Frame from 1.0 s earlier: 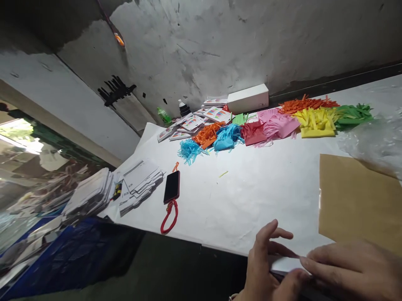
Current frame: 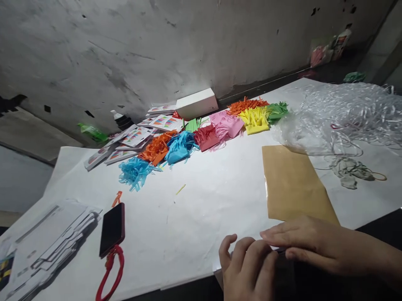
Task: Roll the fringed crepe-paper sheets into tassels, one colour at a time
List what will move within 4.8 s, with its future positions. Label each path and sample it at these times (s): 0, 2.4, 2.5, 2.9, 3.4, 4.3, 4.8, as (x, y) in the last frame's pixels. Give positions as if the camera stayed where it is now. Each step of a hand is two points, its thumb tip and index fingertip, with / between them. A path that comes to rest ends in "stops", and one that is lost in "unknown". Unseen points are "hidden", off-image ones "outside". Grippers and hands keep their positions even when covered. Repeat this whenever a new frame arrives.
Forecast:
brown kraft paper sheet: (294, 186) (301, 203) (308, 204) (306, 197) (299, 193) (285, 196) (289, 192)
stack of printed tassel packets: (276, 272) (295, 219) stops
left hand: (267, 254)/(278, 258) (277, 202)/(268, 191) (285, 204)/(276, 193) (287, 205)/(284, 189) (274, 202)/(277, 195) (273, 223)/(277, 198) unknown
right hand: (286, 260)/(259, 248) (323, 256)/(311, 243) (325, 250)/(313, 240) (312, 223)/(312, 199) (321, 207)/(334, 183) (299, 212)/(295, 207) (303, 204)/(300, 211)

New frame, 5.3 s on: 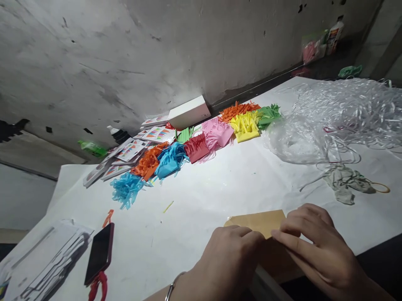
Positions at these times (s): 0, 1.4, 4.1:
brown kraft paper sheet: (263, 227) (203, 180) hidden
stack of printed tassel packets: (267, 286) outside hidden
left hand: (254, 242)/(253, 259) (216, 274)/(224, 269) (191, 205)/(192, 197)
right hand: (290, 233)/(274, 238) (264, 256)/(267, 246) unknown

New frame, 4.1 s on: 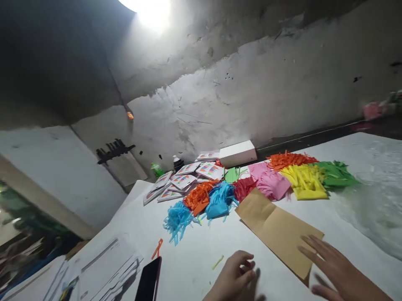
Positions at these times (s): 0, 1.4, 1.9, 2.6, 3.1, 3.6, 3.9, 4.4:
brown kraft paper sheet: hidden (374, 267) (362, 259) stops
stack of green fringed crepe paper: (336, 175) (336, 175) (329, 165) (284, 273) outside outside outside outside

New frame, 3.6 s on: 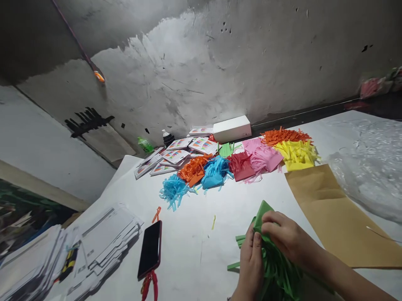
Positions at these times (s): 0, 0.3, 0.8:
right hand: (270, 229)/(263, 237) (269, 238)/(259, 231) (270, 231)/(276, 242)

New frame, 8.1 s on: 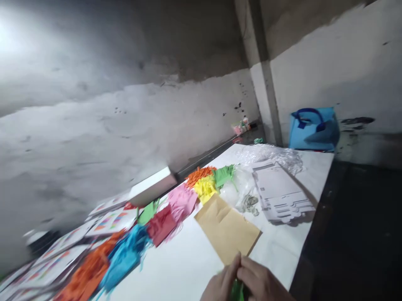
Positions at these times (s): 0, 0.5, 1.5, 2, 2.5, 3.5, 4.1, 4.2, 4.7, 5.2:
single green fringed crepe sheet: (237, 291) outside outside outside outside outside outside outside outside outside
left hand: (230, 289)/(237, 258) outside outside outside outside outside outside outside outside outside

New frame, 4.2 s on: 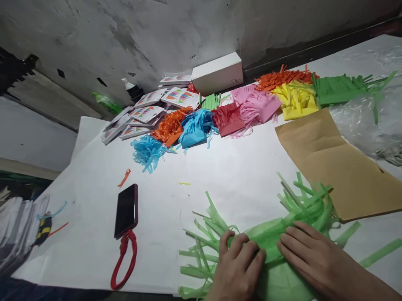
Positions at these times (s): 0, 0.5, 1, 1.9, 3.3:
left hand: (262, 257)/(266, 254) (242, 241)/(246, 251) (253, 247)/(258, 247) (252, 242)/(256, 247) (271, 241)/(270, 254)
right hand: (294, 254)/(277, 252) (277, 221)/(284, 234) (283, 240)/(275, 249) (293, 244)/(276, 243) (295, 250)/(282, 256)

